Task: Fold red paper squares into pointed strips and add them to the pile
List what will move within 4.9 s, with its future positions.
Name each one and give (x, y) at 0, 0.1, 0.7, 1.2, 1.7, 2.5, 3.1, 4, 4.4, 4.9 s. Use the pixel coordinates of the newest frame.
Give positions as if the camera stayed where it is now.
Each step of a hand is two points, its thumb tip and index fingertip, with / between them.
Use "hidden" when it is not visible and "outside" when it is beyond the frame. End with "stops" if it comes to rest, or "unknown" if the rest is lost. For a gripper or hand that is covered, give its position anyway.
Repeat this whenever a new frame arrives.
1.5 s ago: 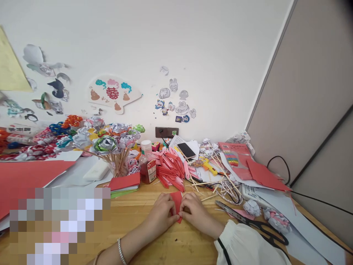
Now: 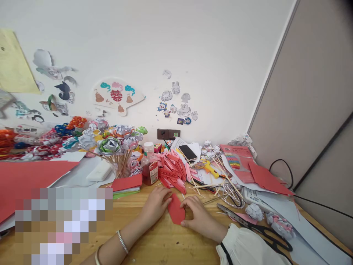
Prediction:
red paper square: (176, 210) (177, 210) (177, 205) (178, 205) (178, 207) (177, 203) (177, 204) (176, 201) (176, 200) (176, 197)
left hand: (170, 200)/(173, 195) (172, 205)/(178, 198) (172, 204)/(175, 201) (171, 217)/(176, 215) (176, 219)/(179, 221) (176, 212)/(175, 215) (177, 215)/(177, 211) (178, 215)/(178, 217) (177, 215)/(179, 215) (176, 212)/(179, 209)
right hand: (181, 224)/(181, 209) (183, 223)/(180, 210) (179, 217)/(176, 216) (181, 215)/(180, 216) (181, 219)/(181, 217) (177, 212)/(181, 210) (190, 167)/(189, 162) (196, 156)/(192, 152) (197, 155)/(192, 151) (188, 197)/(178, 197)

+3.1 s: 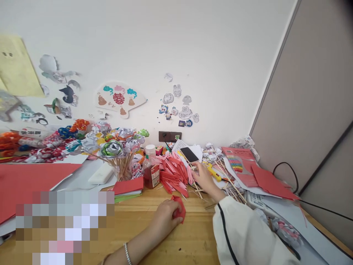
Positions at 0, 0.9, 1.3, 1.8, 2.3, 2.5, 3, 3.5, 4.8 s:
red paper square: (180, 208) (179, 205) (178, 204) (178, 201) stops
left hand: (180, 220)/(180, 215) (181, 220)/(181, 222) (179, 219)/(182, 219) (178, 216)/(182, 214) (177, 220)/(182, 214) (178, 224)/(184, 214) (182, 232)/(183, 211) (182, 231)/(183, 211) (189, 230)/(183, 211)
right hand: (193, 170)/(191, 165) (198, 158)/(194, 154) (199, 157)/(194, 153) (190, 201)/(181, 201) (187, 207)/(178, 210) (192, 185)/(185, 184) (199, 161)/(194, 156) (198, 161)/(194, 155) (193, 217)/(180, 206)

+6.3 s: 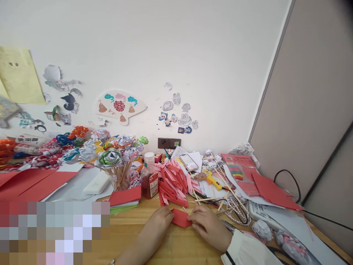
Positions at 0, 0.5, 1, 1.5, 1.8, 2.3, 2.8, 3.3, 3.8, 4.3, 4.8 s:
left hand: (167, 219)/(173, 223) (170, 219)/(171, 227) (173, 220)/(172, 228) (173, 223)/(171, 230) (174, 220)/(172, 229) (172, 219)/(172, 227) (173, 220)/(174, 225) (173, 217)/(173, 221) (175, 215)/(174, 217) (174, 215)/(174, 214) (170, 218)/(168, 214)
right hand: (196, 224)/(187, 222) (191, 220)/(188, 215) (197, 169)/(195, 163) (197, 168)/(194, 164) (198, 168)/(194, 163) (195, 225)/(192, 224) (191, 221)/(192, 224) (192, 219)/(192, 223) (193, 216)/(191, 221) (185, 222)/(180, 222) (198, 225)/(192, 225)

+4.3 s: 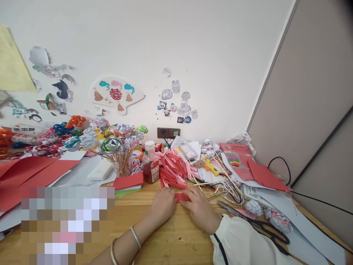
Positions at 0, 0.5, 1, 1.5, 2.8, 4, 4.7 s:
red paper square: (181, 197) (182, 198) (184, 209) (184, 212) (183, 201) stops
left hand: (174, 198)/(174, 197) (170, 200)/(169, 197) (178, 219)/(180, 220) (177, 205)/(179, 207) (175, 201)/(175, 206) (174, 201)/(172, 200) (175, 203)/(178, 202)
right hand: (184, 203)/(180, 203) (196, 206)/(191, 206) (191, 208)/(186, 197) (189, 206)/(186, 199) (192, 201)/(193, 204) (194, 206)/(189, 207) (187, 199)/(186, 200)

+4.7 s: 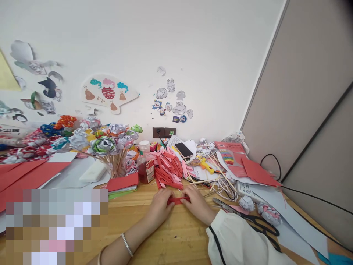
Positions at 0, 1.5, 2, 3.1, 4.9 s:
red paper square: (176, 200) (176, 200) (178, 199) (179, 197) (175, 185)
left hand: (171, 202)/(174, 201) (178, 199)/(176, 198) (178, 198)/(176, 198) (174, 196)/(164, 199) (124, 181)/(123, 184)
right hand: (183, 198)/(182, 199) (180, 201)/(178, 199) (181, 200)/(181, 198) (188, 197)/(190, 202) (184, 186)/(182, 191)

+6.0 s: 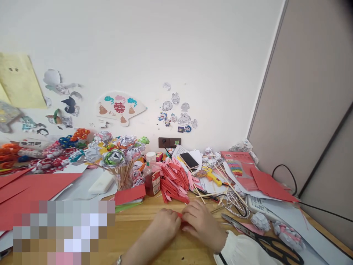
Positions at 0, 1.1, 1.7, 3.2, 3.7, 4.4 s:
red paper square: (179, 216) (182, 220) (182, 219) (185, 223) (183, 224) (184, 221)
left hand: (176, 222)/(176, 226) (182, 239)/(186, 223) (185, 241)/(188, 223) (181, 225)/(184, 222) (184, 223)/(183, 230) (182, 237)/(183, 242)
right hand: (181, 227)/(180, 222) (193, 218)/(190, 221) (194, 218)/(189, 220) (189, 225)/(188, 221) (194, 221)/(185, 226) (187, 238)/(187, 239)

